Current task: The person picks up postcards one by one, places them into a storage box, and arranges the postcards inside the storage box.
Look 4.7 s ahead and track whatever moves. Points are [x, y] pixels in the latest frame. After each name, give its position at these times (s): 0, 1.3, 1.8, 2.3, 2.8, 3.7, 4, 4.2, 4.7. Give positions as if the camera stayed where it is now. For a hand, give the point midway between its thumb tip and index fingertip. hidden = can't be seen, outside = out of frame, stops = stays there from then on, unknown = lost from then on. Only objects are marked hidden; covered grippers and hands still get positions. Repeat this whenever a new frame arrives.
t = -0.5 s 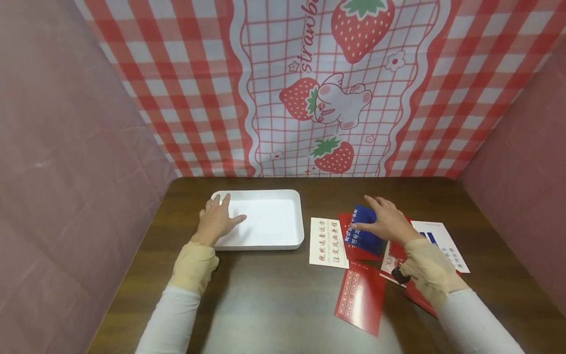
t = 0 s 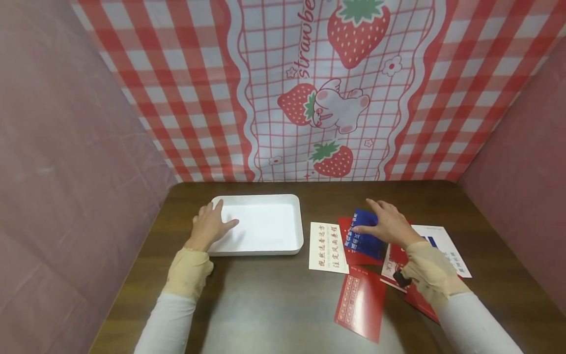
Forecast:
left hand: [236, 209] [215, 218] stops
right hand: [366, 213] [367, 219] [369, 222] [368, 225] [369, 226] [372, 227] [372, 226] [373, 224] [376, 222]

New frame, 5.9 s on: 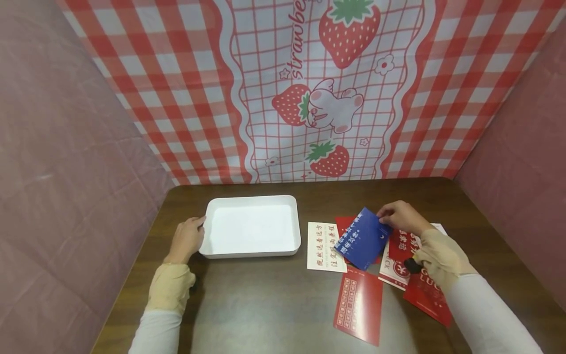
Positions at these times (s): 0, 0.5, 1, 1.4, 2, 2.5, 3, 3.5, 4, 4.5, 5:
blue postcard with white text: [363, 239] [355, 231] [351, 223] [347, 216] [334, 205] [324, 201] [312, 199] [296, 199] [276, 208] [271, 219] [265, 226]
right hand: [382, 219] [379, 214] [376, 209] [374, 204] [363, 201] [353, 199] [341, 197] [326, 199] [306, 206] [297, 216] [291, 221]

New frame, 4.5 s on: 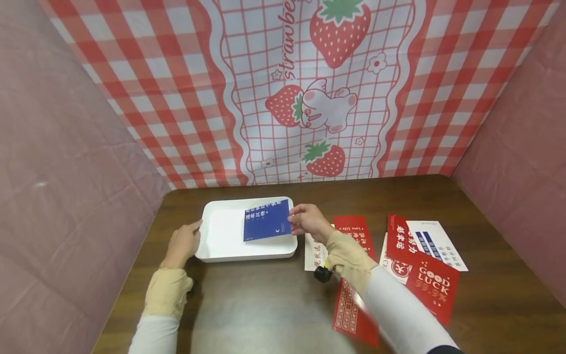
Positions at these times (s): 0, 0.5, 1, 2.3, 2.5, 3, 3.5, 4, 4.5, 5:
blue postcard with white text: [267, 221] [261, 228] [256, 233] stops
right hand: [293, 217] [288, 222] [286, 223] [308, 227] [312, 226] [323, 223] [336, 229] [339, 230] [347, 229] [349, 229]

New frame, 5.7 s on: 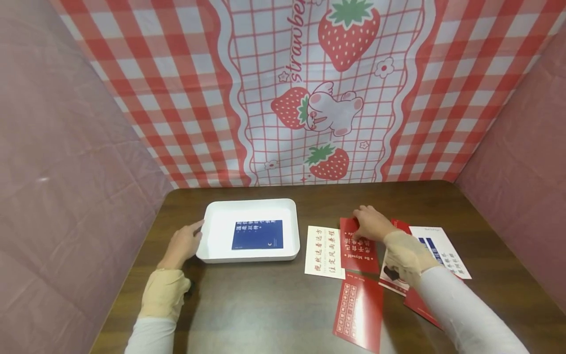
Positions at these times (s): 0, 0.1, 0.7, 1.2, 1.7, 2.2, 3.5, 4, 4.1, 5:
red 'Be Myself, Love Life' postcard: [359, 244] [360, 244] [360, 244] [361, 242] [359, 242] [349, 234] [322, 211] [312, 211] [309, 211] [285, 219]
right hand: [357, 227] [358, 226] [363, 217] [367, 214] [366, 213] [363, 206] [351, 200] [340, 203] [337, 204] [314, 215]

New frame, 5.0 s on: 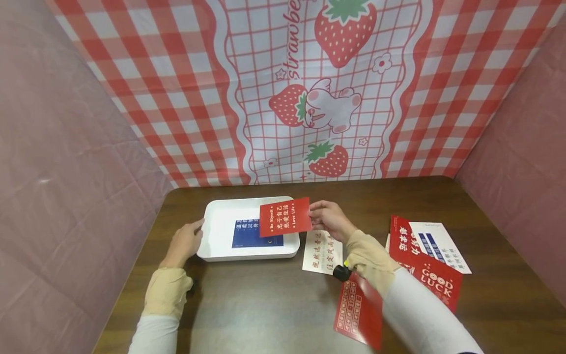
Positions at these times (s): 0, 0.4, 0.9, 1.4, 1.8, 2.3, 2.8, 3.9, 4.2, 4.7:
red 'Be Myself, Love Life' postcard: [285, 217] [274, 222] [265, 227] [257, 233] stops
right hand: [314, 212] [303, 216] [294, 220] [299, 220] [306, 228] [313, 230] [319, 234] [326, 242] stops

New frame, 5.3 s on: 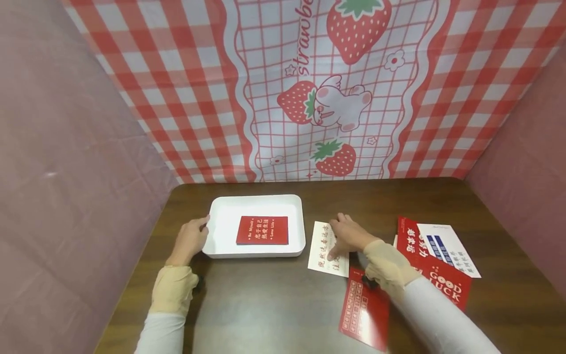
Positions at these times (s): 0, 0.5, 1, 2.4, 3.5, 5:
cream postcard with red calligraphy: [329, 249] [333, 251] [335, 261] [314, 237] [297, 209] [277, 219]
right hand: [332, 241] [340, 236] [347, 236] [341, 220] [330, 202] [304, 213]

